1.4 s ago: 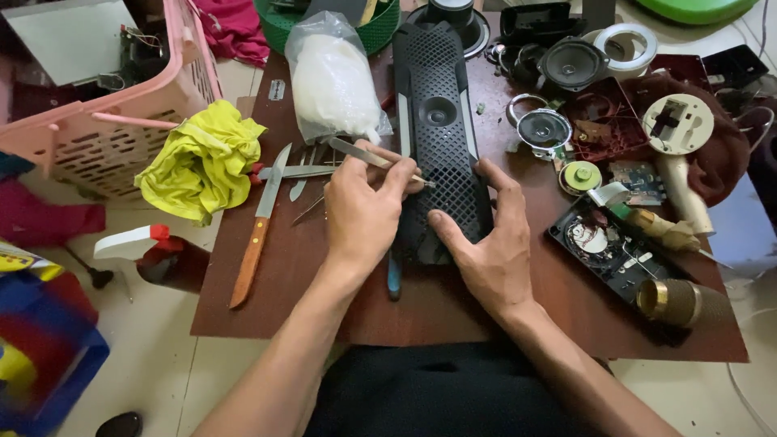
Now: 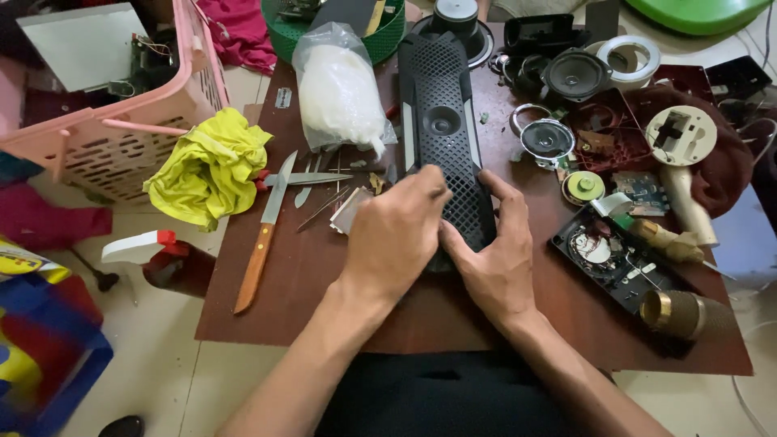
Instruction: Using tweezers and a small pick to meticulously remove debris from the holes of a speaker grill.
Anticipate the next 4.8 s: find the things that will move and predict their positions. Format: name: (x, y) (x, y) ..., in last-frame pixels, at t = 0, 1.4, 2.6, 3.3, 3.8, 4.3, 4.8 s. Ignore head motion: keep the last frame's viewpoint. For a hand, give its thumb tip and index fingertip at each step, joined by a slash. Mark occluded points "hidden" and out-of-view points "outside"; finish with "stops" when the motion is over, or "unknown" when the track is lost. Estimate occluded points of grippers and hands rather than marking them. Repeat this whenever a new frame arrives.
metal tweezers: (435, 192) (405, 170) (416, 169) (404, 180) (395, 188) (398, 189) (409, 176)
left hand: (446, 192)/(443, 196) (431, 175)/(427, 175) (454, 188)/(447, 185) (443, 190)/(435, 186) (426, 187)/(421, 186) (432, 192)/(424, 190) (442, 180)/(438, 182)
right hand: (438, 226)/(483, 171) (437, 225)/(487, 172) (440, 226)/(485, 171) (453, 218)/(457, 212) (458, 215)/(459, 212) (451, 216)/(461, 213) (460, 212)/(493, 175)

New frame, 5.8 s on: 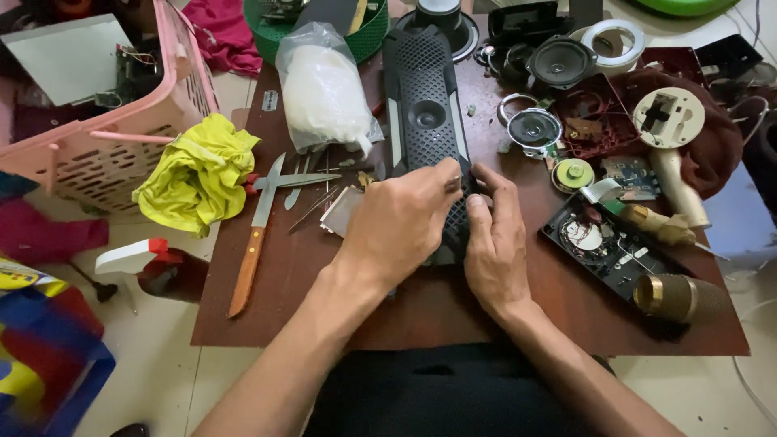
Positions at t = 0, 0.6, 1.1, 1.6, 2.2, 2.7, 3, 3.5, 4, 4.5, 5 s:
metal tweezers: (453, 183) (435, 173) (423, 188) (393, 174) (379, 195) (380, 183) (408, 196) (396, 182) (396, 179) (390, 178) (443, 180)
left hand: (452, 187)/(456, 191) (450, 184)/(447, 185) (447, 193)/(442, 200) (428, 182)/(424, 182) (415, 194)/(408, 196) (416, 186)/(411, 188) (439, 201)/(433, 206) (434, 191)/(428, 191) (430, 185)/(426, 185) (424, 183)/(419, 183) (464, 184)/(461, 186)

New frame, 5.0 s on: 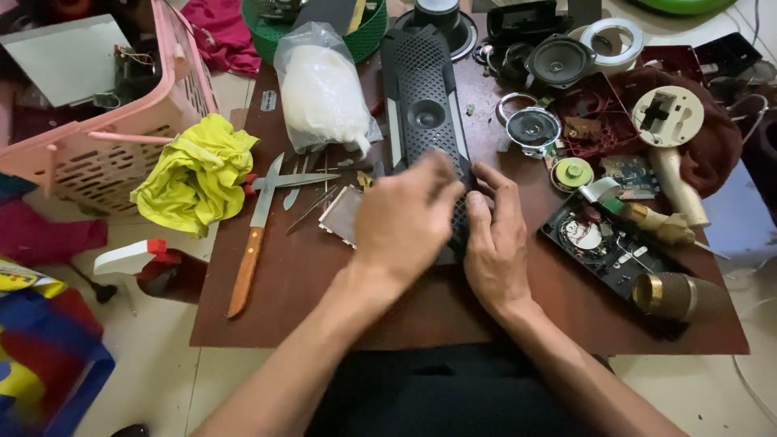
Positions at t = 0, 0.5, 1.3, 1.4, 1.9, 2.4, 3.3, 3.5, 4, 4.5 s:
metal tweezers: (442, 180) (441, 197) (403, 185) (403, 184) (393, 178) (392, 178) (374, 181) (372, 183) (372, 204) (377, 219)
left hand: (463, 183)/(460, 185) (452, 194)/(450, 204) (438, 188)/(431, 187) (440, 188)/(433, 187) (430, 181)/(425, 182) (426, 181)/(421, 184) (415, 180)/(406, 182) (405, 184)/(395, 186) (383, 225)/(371, 212) (388, 232)/(379, 216)
right hand: (474, 194)/(475, 166) (472, 195)/(475, 165) (472, 192)/(475, 162) (473, 193)/(476, 164) (457, 205)/(471, 171) (450, 208)/(452, 203) (511, 170)/(513, 167) (483, 185)/(480, 187) (500, 185)/(500, 185) (492, 197)/(499, 172)

